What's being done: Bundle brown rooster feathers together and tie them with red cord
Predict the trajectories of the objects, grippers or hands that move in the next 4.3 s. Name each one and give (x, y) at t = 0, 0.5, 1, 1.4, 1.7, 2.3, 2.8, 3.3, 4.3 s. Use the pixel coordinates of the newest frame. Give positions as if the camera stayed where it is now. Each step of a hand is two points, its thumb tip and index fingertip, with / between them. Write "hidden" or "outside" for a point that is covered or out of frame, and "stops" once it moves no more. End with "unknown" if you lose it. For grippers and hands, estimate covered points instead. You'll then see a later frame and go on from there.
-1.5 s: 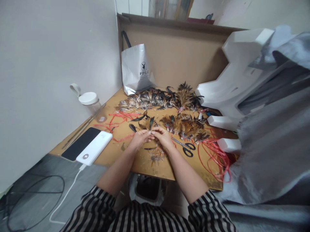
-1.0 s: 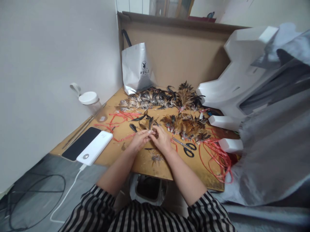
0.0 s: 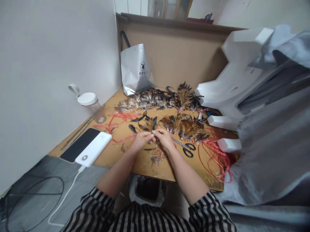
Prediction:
small bunch of brown rooster feathers: (150, 125) (144, 122) (141, 123) (141, 122) (142, 123) (149, 128) stops
left hand: (153, 136)/(154, 139) (148, 130)/(149, 131) (145, 129)/(146, 128) (146, 129)/(147, 128) (146, 130)/(147, 129) (152, 136)/(155, 135) (150, 134)/(152, 134) (152, 137)/(154, 137) (152, 134)/(153, 135)
right hand: (154, 132)/(154, 133) (163, 127)/(162, 128) (158, 136)/(157, 136) (158, 136)/(157, 137) (156, 132)/(156, 134) (155, 131)/(155, 131) (156, 131)/(158, 132) (155, 135)/(155, 136) (153, 134)/(157, 135)

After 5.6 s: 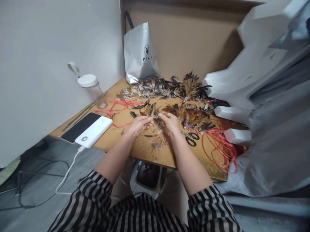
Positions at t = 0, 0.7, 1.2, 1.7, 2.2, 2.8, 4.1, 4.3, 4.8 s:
right hand: (159, 114)/(161, 117) (154, 117)/(156, 119) (155, 117)/(156, 119) (157, 126)/(158, 128) (158, 117)/(158, 119) (157, 116)/(157, 117) (156, 118)/(156, 119) stops

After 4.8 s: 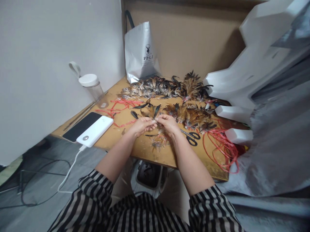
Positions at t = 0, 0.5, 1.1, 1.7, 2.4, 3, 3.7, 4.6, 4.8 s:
small bunch of brown rooster feathers: (152, 113) (152, 112) (155, 112) (144, 108) (146, 109) (147, 110) (149, 114) (146, 110) (146, 110)
left hand: (155, 122)/(156, 124) (155, 121)/(156, 123) (155, 120)/(155, 123) (149, 114)/(150, 115) (149, 115)/(150, 116) (151, 117)/(152, 117) (154, 121)/(156, 120) (149, 117)/(150, 117) (150, 117)/(151, 117)
right hand: (156, 118)/(157, 120) (155, 118)/(158, 119) (156, 117)/(157, 120) (156, 128)/(156, 129) (157, 131)/(158, 133) (159, 117)/(158, 118) (157, 116)/(156, 117) (154, 135)/(153, 133) (157, 136)/(157, 136)

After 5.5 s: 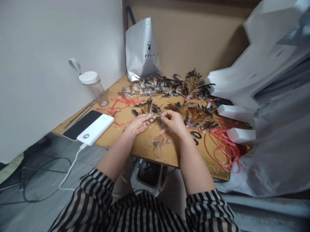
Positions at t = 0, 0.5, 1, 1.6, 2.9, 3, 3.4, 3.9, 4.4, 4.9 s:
left hand: (151, 116)/(153, 116) (154, 120)/(156, 119) (150, 115)/(152, 115) (151, 116)/(153, 116) (156, 120)/(156, 122) stops
right hand: (163, 118)/(162, 118) (161, 118)/(158, 118) (155, 121)/(154, 120) (157, 115)/(157, 117) (155, 117)/(158, 117) (156, 117)/(158, 118) (157, 117)/(159, 118) (158, 116)/(158, 116) stops

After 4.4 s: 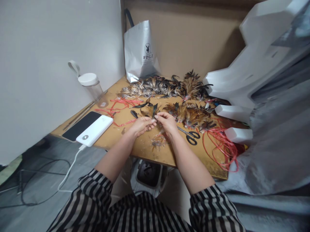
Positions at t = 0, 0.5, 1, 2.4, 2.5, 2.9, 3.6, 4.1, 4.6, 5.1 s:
small bunch of brown rooster feathers: (151, 112) (150, 111) (151, 112) (155, 112) (155, 112) (155, 112) (149, 111) (147, 108) stops
left hand: (156, 121)/(155, 124) (156, 120)/(155, 123) (155, 120)/(155, 122) (158, 124)/(158, 124) (158, 123)/(158, 123) (157, 123)/(158, 125) (153, 118)/(155, 117) (148, 115)/(150, 114) stops
right hand: (156, 116)/(157, 115) (156, 114)/(157, 115) (157, 116)/(157, 116) (154, 118)/(159, 123) (154, 118)/(159, 123) (153, 117)/(160, 123) (153, 121)/(151, 115) (170, 111)/(168, 111) (162, 121)/(162, 122) (160, 118)/(160, 119)

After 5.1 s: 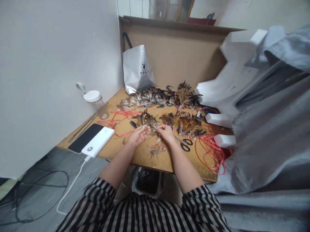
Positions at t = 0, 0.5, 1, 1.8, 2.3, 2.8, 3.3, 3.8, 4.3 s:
left hand: (145, 127)/(147, 126) (146, 128)/(148, 126) (146, 129)/(147, 127) (146, 128)/(148, 127) (149, 129)/(150, 130) (150, 130)/(150, 132) (143, 126)/(144, 126) (142, 126)/(143, 125) (145, 128)/(147, 127)
right hand: (157, 128)/(156, 130) (157, 127)/(157, 126) (154, 129)/(154, 131) (152, 128)/(154, 129) (149, 128)/(152, 130) (151, 127)/(154, 129) (153, 132)/(153, 131) (155, 134)/(153, 134) (156, 128)/(154, 127)

